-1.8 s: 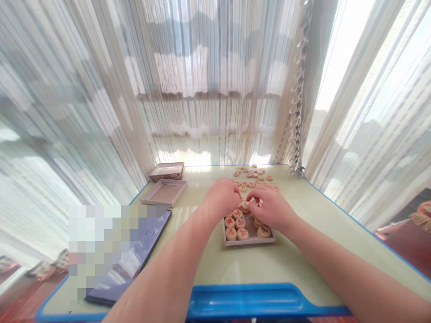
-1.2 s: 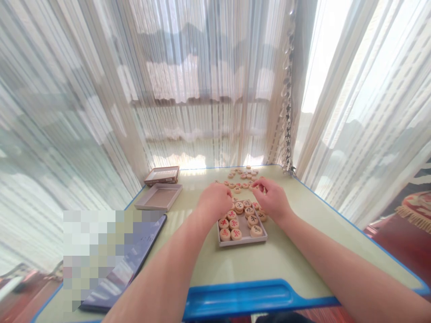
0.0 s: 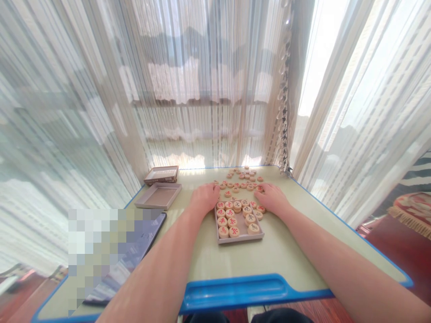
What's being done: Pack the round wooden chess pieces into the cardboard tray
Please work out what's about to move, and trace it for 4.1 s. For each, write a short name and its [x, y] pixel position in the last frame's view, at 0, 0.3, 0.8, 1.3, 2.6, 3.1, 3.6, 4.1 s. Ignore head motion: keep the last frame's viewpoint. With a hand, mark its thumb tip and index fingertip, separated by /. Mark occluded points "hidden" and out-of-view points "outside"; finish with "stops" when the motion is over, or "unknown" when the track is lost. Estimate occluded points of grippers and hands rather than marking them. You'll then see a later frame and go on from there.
left hand: [219, 187]/[215, 194] [219, 187]/[215, 194] [220, 187]/[215, 194] [220, 187]/[216, 194] [221, 189]/[216, 193] [221, 189]/[216, 193] [212, 194]/[218, 190] [204, 191]/[211, 188]
right hand: [257, 192]/[258, 187] [258, 192]/[258, 188] [259, 191]/[258, 190] [259, 191]/[259, 189] [251, 193]/[246, 192] [267, 189]/[262, 186] [273, 194]/[264, 188] [269, 192]/[263, 188]

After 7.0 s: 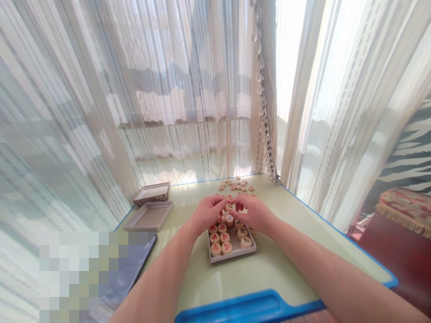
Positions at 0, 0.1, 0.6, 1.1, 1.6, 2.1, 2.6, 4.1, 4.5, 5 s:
round wooden chess piece with black character: [228, 202] [228, 202] [232, 204] [235, 217] [235, 227] [235, 227] [235, 228] [233, 227] stops
left hand: [229, 199]/[233, 203] [230, 199]/[234, 203] [231, 206]/[236, 203] [208, 187]/[216, 194] [207, 186]/[215, 194] [212, 187]/[218, 196] [211, 187]/[218, 196] [218, 192]/[220, 201] [214, 194]/[217, 200] [215, 202]/[218, 201]
right hand: [231, 211]/[230, 206] [231, 211]/[230, 204] [233, 211]/[230, 204] [233, 224]/[233, 217] [235, 234]/[236, 230] [235, 234]/[234, 230] [236, 232]/[233, 233] [236, 230]/[232, 230] [247, 198]/[239, 191] [262, 198]/[257, 193]

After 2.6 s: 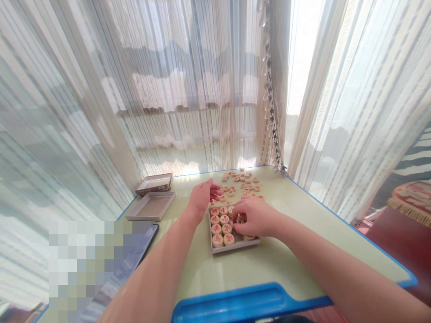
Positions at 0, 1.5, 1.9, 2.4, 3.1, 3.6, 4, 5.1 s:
left hand: [213, 179]/[220, 188] [220, 184]/[222, 193] [216, 186]/[219, 192] [217, 194]/[220, 193] [219, 192]/[220, 196] [210, 193]/[215, 191] [217, 196]/[222, 196] [228, 196]/[228, 203]
right hand: [238, 225]/[235, 226] [238, 223]/[234, 223] [250, 190]/[242, 183] [266, 190]/[261, 186] [264, 190]/[256, 189] [262, 189]/[255, 191] [258, 192]/[255, 195] [262, 189]/[262, 196]

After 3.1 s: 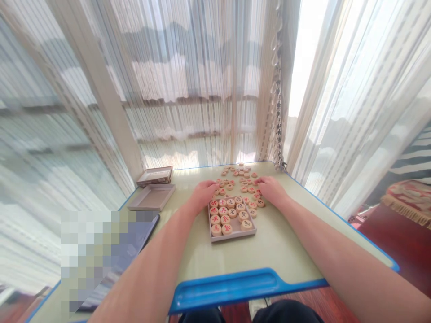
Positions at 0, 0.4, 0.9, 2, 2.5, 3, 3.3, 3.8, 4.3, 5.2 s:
left hand: [219, 186]/[220, 189] [210, 186]/[215, 184] [217, 189]/[221, 190] [227, 190]/[228, 196] [229, 189]/[227, 198] [223, 191]/[225, 194] [223, 192]/[226, 187] [232, 190]/[229, 183] [235, 187]/[235, 188] [224, 187]/[228, 186]
right hand: [263, 185]/[255, 184] [261, 184]/[254, 186] [257, 186]/[254, 189] [261, 184]/[261, 190] [259, 183]/[261, 191] [257, 183]/[261, 191] [257, 183]/[261, 192] [236, 192]/[232, 187] [238, 188]/[231, 184] [236, 202]/[236, 197]

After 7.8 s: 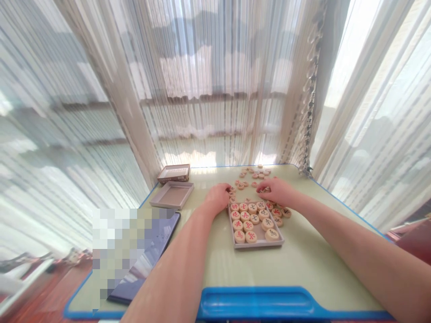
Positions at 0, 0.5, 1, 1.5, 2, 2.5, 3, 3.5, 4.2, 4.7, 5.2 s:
round wooden chess piece with black character: [260, 190] [263, 195] [265, 193] [266, 194] [266, 196] [264, 195] [259, 217] [257, 217] [257, 216] stops
right hand: [261, 194]/[258, 192] [269, 196]/[258, 199] [266, 196]/[262, 196] [264, 198]/[261, 197] [264, 198]/[261, 196] [263, 198]/[259, 195] [257, 221]/[253, 217] [256, 219]/[254, 218] [257, 220]/[248, 212] stops

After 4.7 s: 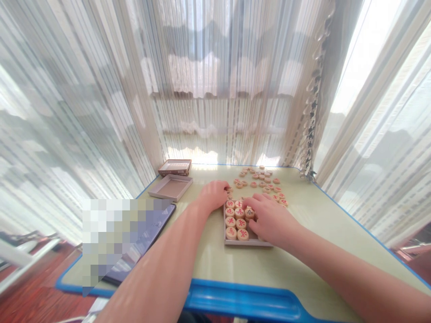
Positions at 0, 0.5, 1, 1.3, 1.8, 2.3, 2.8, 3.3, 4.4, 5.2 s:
left hand: [223, 191]/[230, 189] [223, 191]/[230, 189] [224, 190]/[226, 190] [225, 188]/[226, 185] [236, 195]/[238, 187] [251, 209]/[252, 206] [254, 224]/[254, 218] [251, 215]/[251, 217] [246, 217]/[244, 217] [243, 215]/[243, 216]
right hand: [254, 219]/[245, 211] [253, 218]/[246, 212] [256, 208]/[250, 207] [256, 204]/[250, 202] [254, 197]/[248, 190] [263, 196]/[257, 197] [262, 195]/[259, 199] [262, 195]/[259, 198] [263, 198]/[259, 196] [262, 197]/[258, 191]

